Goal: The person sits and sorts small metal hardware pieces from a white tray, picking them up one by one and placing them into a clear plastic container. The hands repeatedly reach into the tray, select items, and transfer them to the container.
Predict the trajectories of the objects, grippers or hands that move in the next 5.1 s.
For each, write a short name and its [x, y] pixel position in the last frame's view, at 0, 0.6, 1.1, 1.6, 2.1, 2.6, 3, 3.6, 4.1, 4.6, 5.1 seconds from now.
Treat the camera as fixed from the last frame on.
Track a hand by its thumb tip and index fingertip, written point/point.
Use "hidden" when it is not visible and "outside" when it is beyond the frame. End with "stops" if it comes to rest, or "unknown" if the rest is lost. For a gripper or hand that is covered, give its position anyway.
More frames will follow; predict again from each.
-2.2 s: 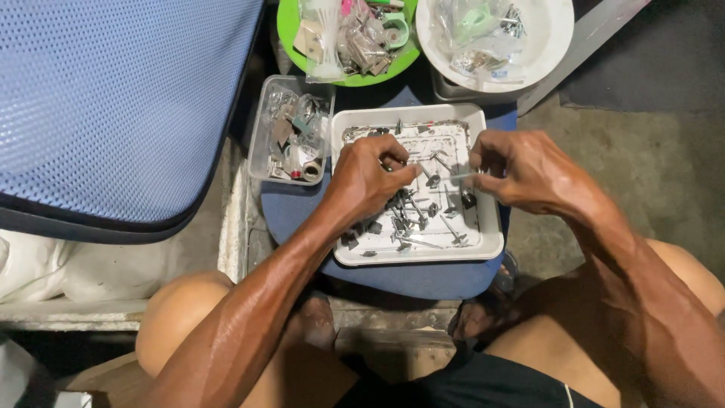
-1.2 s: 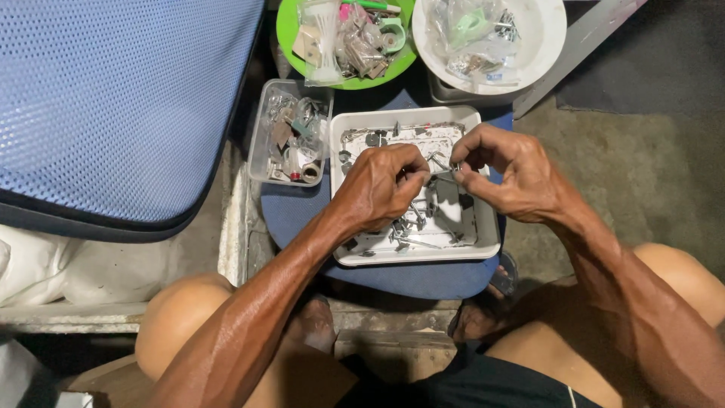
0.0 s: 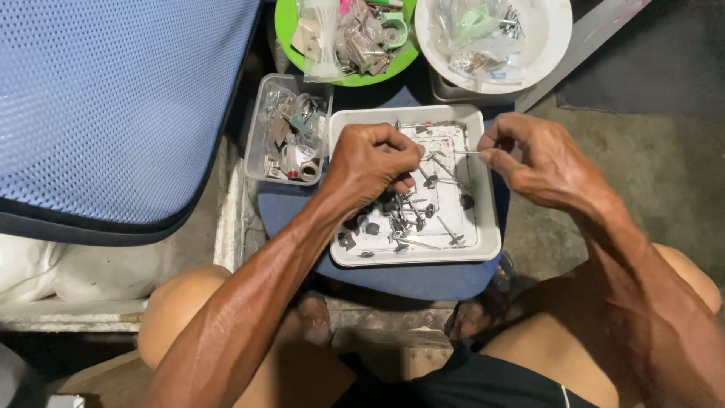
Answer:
metal roofing nail: [426, 177] [429, 177] [440, 164] [439, 182] [440, 161] hidden hidden hidden hidden hidden hidden
metal roofing nail: [450, 232] [450, 232] [450, 232] [450, 232] [450, 232] [453, 230] [456, 209] [447, 178] [449, 163] [461, 179] hidden
left hand: [427, 158]/[417, 159] [408, 160]/[411, 153] [420, 159]/[430, 165] [429, 179]/[438, 181] [439, 164]/[434, 160] [405, 146]/[412, 144] [442, 191]/[448, 184] [428, 172]/[432, 177] [453, 164]/[445, 156] [427, 168]/[416, 174] [407, 153]/[411, 159]
right hand: [484, 161]/[487, 161] [439, 191]/[436, 177] [460, 151]/[450, 143] [447, 179]/[444, 174] [453, 163]/[456, 164] [473, 250]/[451, 236] [473, 201]/[468, 208] [461, 184]/[459, 162] [451, 166]/[456, 160] [481, 174]/[484, 177] [417, 207]/[411, 193]

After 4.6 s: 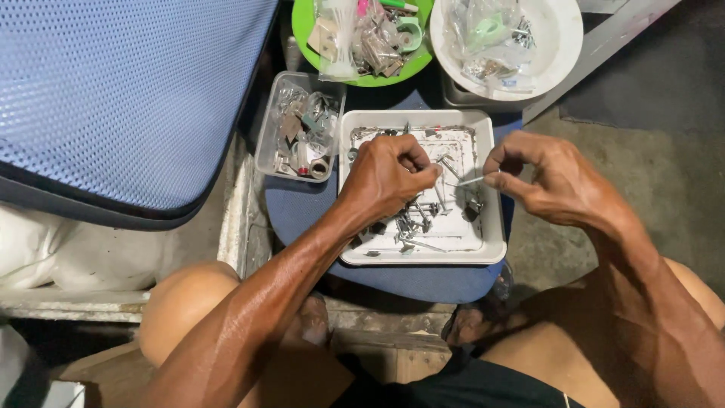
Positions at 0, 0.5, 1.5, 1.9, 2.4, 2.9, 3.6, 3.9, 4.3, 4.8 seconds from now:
metal roofing nail: hidden [421, 195] [453, 173] [451, 167] [457, 182] hidden hidden hidden hidden hidden
metal roofing nail: hidden hidden hidden hidden [440, 198] [442, 197] [448, 179] [447, 169] [456, 170] hidden
left hand: [437, 169]/[426, 175] [418, 154]/[422, 160] [432, 175]/[437, 178] [435, 170]/[437, 171] [429, 170]/[427, 169] [430, 174]/[426, 166] [432, 176]/[436, 180] [435, 167]/[441, 170] [444, 170]/[439, 169] [420, 176]/[416, 165]
right hand: [490, 178]/[493, 181] [423, 208]/[418, 194] [463, 184]/[463, 166] [457, 171]/[449, 167] [471, 184]/[477, 181] [455, 212]/[456, 197] [456, 182]/[457, 172] [454, 171]/[453, 158] [462, 171]/[466, 166] [431, 234]/[429, 218]

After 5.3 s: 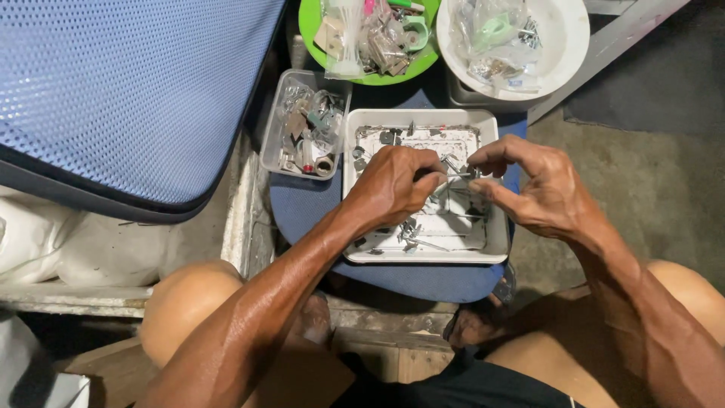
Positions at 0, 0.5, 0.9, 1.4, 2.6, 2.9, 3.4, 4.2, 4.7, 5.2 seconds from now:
metal roofing nail: hidden hidden hidden hidden [454, 185] [467, 183] [476, 169] hidden hidden hidden
metal roofing nail: hidden hidden hidden hidden hidden hidden hidden [434, 177] [452, 170] [450, 176]
left hand: [436, 176]/[442, 179] [438, 181]/[445, 186] [448, 174]/[455, 176] [450, 176]/[440, 173] [442, 175]/[447, 176] [460, 186]/[458, 176] [416, 162]/[417, 147] [430, 159]/[428, 156] [441, 178]/[441, 166] [442, 173]/[442, 170]
right hand: [472, 188]/[472, 162] [455, 188]/[455, 179] [461, 177]/[463, 173] [465, 172]/[468, 170] [461, 194]/[458, 183] [462, 193]/[461, 173] [483, 178]/[487, 167] [446, 183]/[445, 182] [457, 177]/[458, 175] [448, 182]/[445, 154]

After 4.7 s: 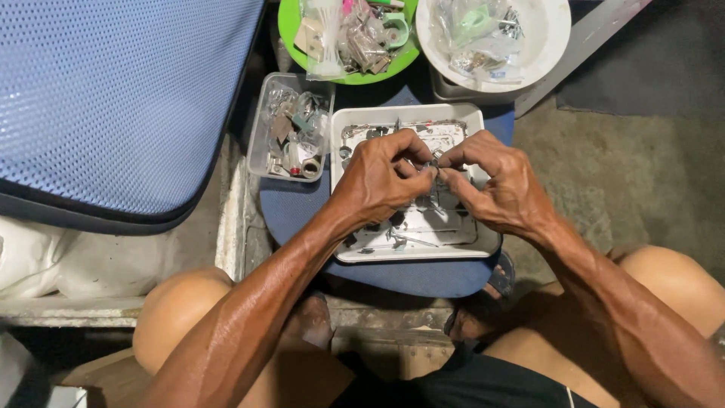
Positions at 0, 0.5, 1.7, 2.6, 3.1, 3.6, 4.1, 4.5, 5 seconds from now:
metal roofing nail: hidden hidden [441, 170] [425, 171] [430, 170] [452, 158] hidden hidden hidden
metal roofing nail: hidden hidden hidden hidden hidden hidden [384, 163] [416, 173] [435, 163]
left hand: [426, 174]/[425, 161] [426, 168]/[426, 166] [422, 172]/[424, 164] [429, 184]/[429, 173] [421, 172]/[427, 157] [399, 152]/[415, 143] [379, 118]/[385, 107] [392, 146]/[402, 140] [416, 161]/[425, 163]
right hand: [441, 172]/[443, 169] [432, 177]/[427, 150] [425, 180]/[430, 157] [441, 172]/[443, 179] [431, 176]/[429, 158] [452, 163]/[452, 154] [403, 191]/[381, 170] [417, 188]/[419, 175] [440, 168]/[447, 160]

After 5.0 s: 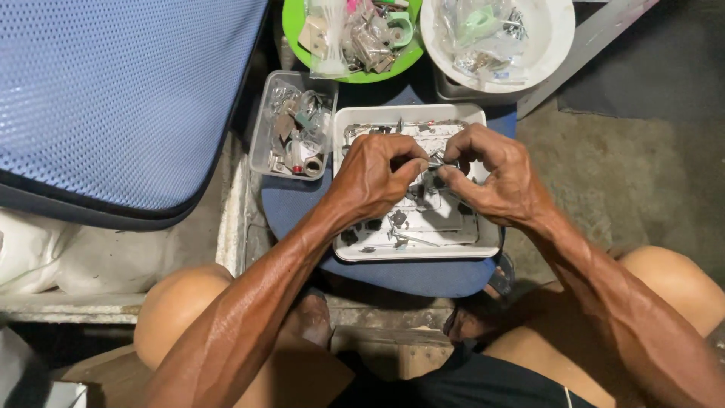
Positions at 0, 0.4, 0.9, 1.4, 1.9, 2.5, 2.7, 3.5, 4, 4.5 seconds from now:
metal roofing nail: [437, 163] [448, 146] [442, 164] hidden hidden hidden hidden hidden hidden hidden
metal roofing nail: hidden hidden hidden [393, 165] [433, 157] [429, 154] hidden hidden hidden hidden
metal roofing nail: hidden hidden hidden hidden hidden hidden hidden [432, 141] [437, 140] [435, 158]
left hand: [418, 160]/[428, 163] [442, 153]/[442, 131] [395, 127]/[397, 135] [391, 117]/[395, 121] [436, 162]/[432, 152] [401, 126]/[406, 122] [406, 124]/[413, 119] [421, 150]/[419, 137] [439, 140]/[433, 141] [437, 161]/[427, 164]
right hand: [443, 168]/[450, 159] [446, 146]/[448, 142] [442, 168]/[446, 161] [392, 179]/[398, 164] [438, 165]/[434, 156] [435, 162]/[429, 151] [413, 163]/[404, 144] [438, 145]/[437, 140] [437, 140]/[438, 130] [427, 160]/[427, 147]

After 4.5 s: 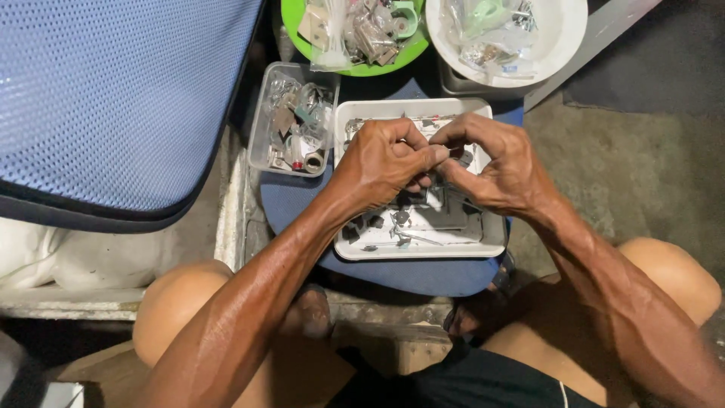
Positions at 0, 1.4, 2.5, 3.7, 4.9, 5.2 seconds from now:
metal roofing nail: hidden [409, 139] [440, 137] hidden hidden hidden
metal roofing nail: hidden hidden hidden [404, 133] [454, 121] [447, 124]
left hand: [445, 158]/[434, 160] [391, 113]/[393, 120] [442, 150]/[436, 139] [398, 130]/[393, 133] [424, 128]/[435, 130] [445, 130]/[443, 118]
right hand: [433, 156]/[434, 143] [415, 155]/[417, 137] [445, 138]/[445, 141] [415, 146]/[408, 133] [444, 131]/[450, 118] [449, 122]/[453, 122]

